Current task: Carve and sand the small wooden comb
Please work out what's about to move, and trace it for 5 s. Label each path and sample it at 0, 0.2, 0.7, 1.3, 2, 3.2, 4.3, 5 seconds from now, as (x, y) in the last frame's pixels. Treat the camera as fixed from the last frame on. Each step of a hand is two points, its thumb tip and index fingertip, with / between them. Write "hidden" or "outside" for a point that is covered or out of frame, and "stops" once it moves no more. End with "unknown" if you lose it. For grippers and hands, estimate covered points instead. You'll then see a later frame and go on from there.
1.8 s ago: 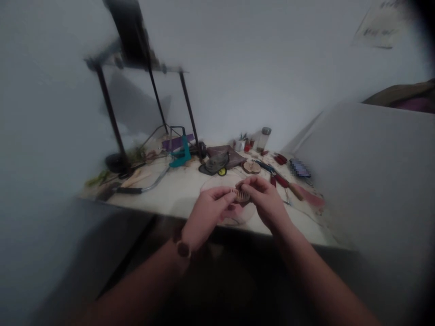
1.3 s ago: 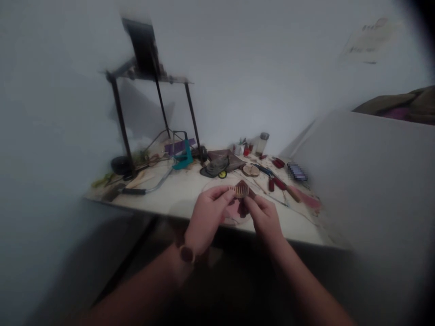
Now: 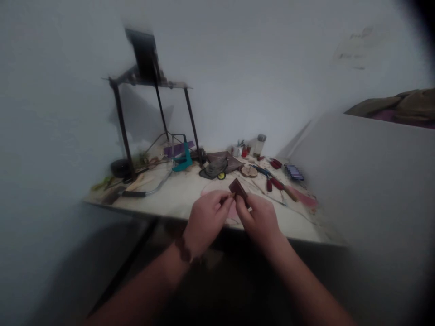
small wooden comb: (231, 196) (231, 195) (230, 193) (229, 192) hidden (218, 184) (224, 190) (224, 191)
small folded brown sandpaper: (239, 189) (237, 193) (237, 191) (244, 194) (237, 191) (227, 200) (235, 186) (229, 186)
left hand: (231, 199)/(234, 198) (229, 198)/(232, 197) (230, 199)/(233, 201) (226, 190)/(225, 194) (228, 197)/(231, 196) (216, 186)/(218, 188) (223, 188)/(222, 191) (224, 192)/(228, 193)
right hand: (239, 199)/(239, 211) (236, 200)/(237, 212) (237, 199)/(236, 211) (244, 203)/(241, 217) (237, 199)/(237, 208) (229, 204)/(227, 215) (234, 192)/(232, 203) (230, 193)/(229, 199)

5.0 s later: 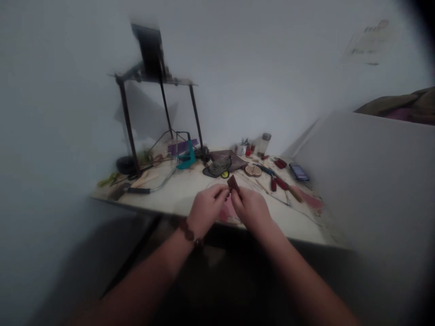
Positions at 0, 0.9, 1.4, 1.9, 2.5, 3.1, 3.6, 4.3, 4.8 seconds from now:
small wooden comb: (228, 189) (225, 181) (226, 184) (218, 175) (230, 183) (219, 174) (234, 185) (235, 189) (237, 194)
small folded brown sandpaper: (233, 185) (234, 179) (233, 181) (236, 179) (240, 176) (242, 193) (257, 183) (255, 190) (248, 192)
left hand: (228, 190)/(232, 192) (226, 183)/(227, 186) (226, 186)/(228, 187) (219, 176)/(221, 180) (229, 183)/(230, 187) (218, 171)/(219, 178) (234, 185)/(237, 184) (235, 187)/(237, 191) (244, 202)/(242, 179)

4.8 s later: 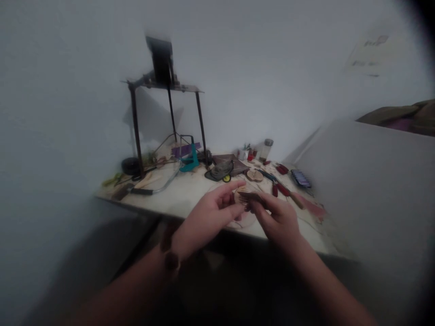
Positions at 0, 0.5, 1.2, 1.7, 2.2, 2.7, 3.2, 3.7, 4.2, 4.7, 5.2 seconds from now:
small wooden comb: (240, 198) (241, 207) (240, 204) (242, 208) (235, 203) (243, 210) (243, 208) (244, 211) (239, 206) (243, 211) (237, 204)
small folded brown sandpaper: (250, 197) (250, 203) (258, 204) (251, 203) (259, 203) (254, 200) (259, 199) (252, 201) (260, 203) stops
left hand: (246, 206)/(245, 184) (252, 223)/(252, 194) (249, 219)/(249, 193) (252, 223)/(253, 197) (244, 216)/(241, 187) (251, 225)/(254, 193) (250, 224)/(251, 192) (252, 225)/(254, 194) (247, 221)/(247, 192) (250, 226)/(254, 195) (246, 219)/(242, 188)
right hand: (252, 201)/(242, 198) (253, 207)/(243, 203) (260, 206)/(250, 204) (256, 207)/(244, 202) (263, 206)/(254, 205) (262, 203)/(249, 200) (264, 201)/(253, 200) (259, 205)/(247, 201) (265, 205)/(254, 203) (262, 204)/(250, 202) (261, 203)/(251, 201)

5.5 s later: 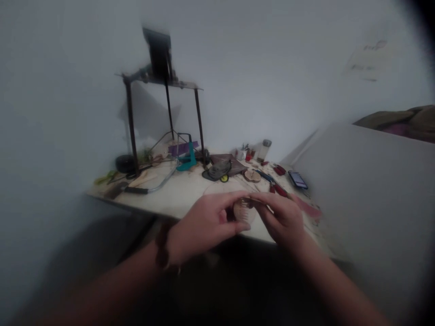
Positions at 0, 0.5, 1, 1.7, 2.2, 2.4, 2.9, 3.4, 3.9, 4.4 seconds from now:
small wooden comb: (241, 211) (240, 208) (238, 205) (236, 201) (229, 194) (230, 194) (215, 198) (223, 199) (231, 200) (242, 198)
small folded brown sandpaper: (254, 200) (251, 201) (248, 198) (250, 196) (247, 200) (259, 212) (295, 197) stops
left hand: (248, 226)/(253, 194) (246, 222)/(248, 197) (238, 194)/(239, 202) (238, 198)/(235, 193) (233, 198)/(232, 185) (232, 195)/(230, 187) (215, 191)/(213, 191) unknown
right hand: (259, 201)/(246, 199) (254, 203)/(244, 202) (250, 202)/(242, 198) (251, 201)/(244, 211) (249, 201)/(247, 215) (256, 207)/(259, 220) (291, 191)/(293, 196) (283, 184)/(282, 191) (232, 199)/(235, 208) (241, 197)/(243, 204)

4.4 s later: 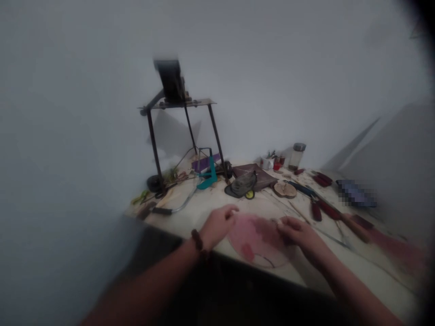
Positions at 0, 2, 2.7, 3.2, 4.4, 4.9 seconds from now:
small wooden comb: (275, 224) (291, 224) (290, 222) (291, 222) (289, 220) (297, 222)
purple sandpaper sheet: (205, 163) (205, 163) (205, 163) hidden hidden (185, 145)
teal plastic tool: (210, 177) (217, 173) (219, 173) (219, 177) stops
left hand: (235, 217)/(238, 214) (219, 186)/(214, 184) (221, 185)/(215, 182) unknown
right hand: (275, 224)/(278, 231) (296, 227)/(298, 231) (295, 227)/(297, 232) (297, 228)/(299, 234) (293, 224)/(294, 230) (300, 220)/(300, 230)

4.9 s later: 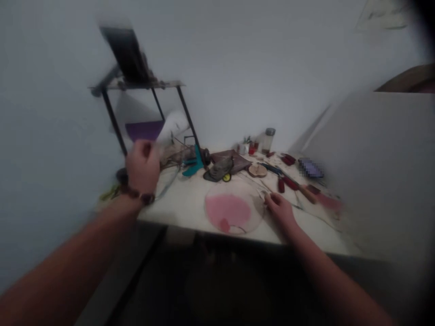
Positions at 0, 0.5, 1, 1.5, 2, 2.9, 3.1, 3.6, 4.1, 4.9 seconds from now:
small wooden comb: (265, 196) (285, 190) (255, 205) (244, 193) (237, 207) (236, 207) (241, 204) (239, 206) (250, 200) (243, 205)
purple sandpaper sheet: (155, 131) (239, 198) (225, 199) (228, 207) (231, 203) stops
left hand: (157, 149)/(158, 148) (218, 227)/(226, 224) (217, 218)/(218, 221) (234, 230)/(234, 204) (230, 207)/(230, 200) (228, 204)/(232, 196) stops
right hand: (266, 194)/(268, 202) (288, 190)/(283, 193) (256, 209)/(254, 203) (248, 198)/(244, 193) (236, 210)/(241, 208) (233, 211)/(236, 213) (239, 207)/(243, 210) (239, 208)/(242, 214) (241, 206)/(242, 212) (238, 209)/(239, 214)

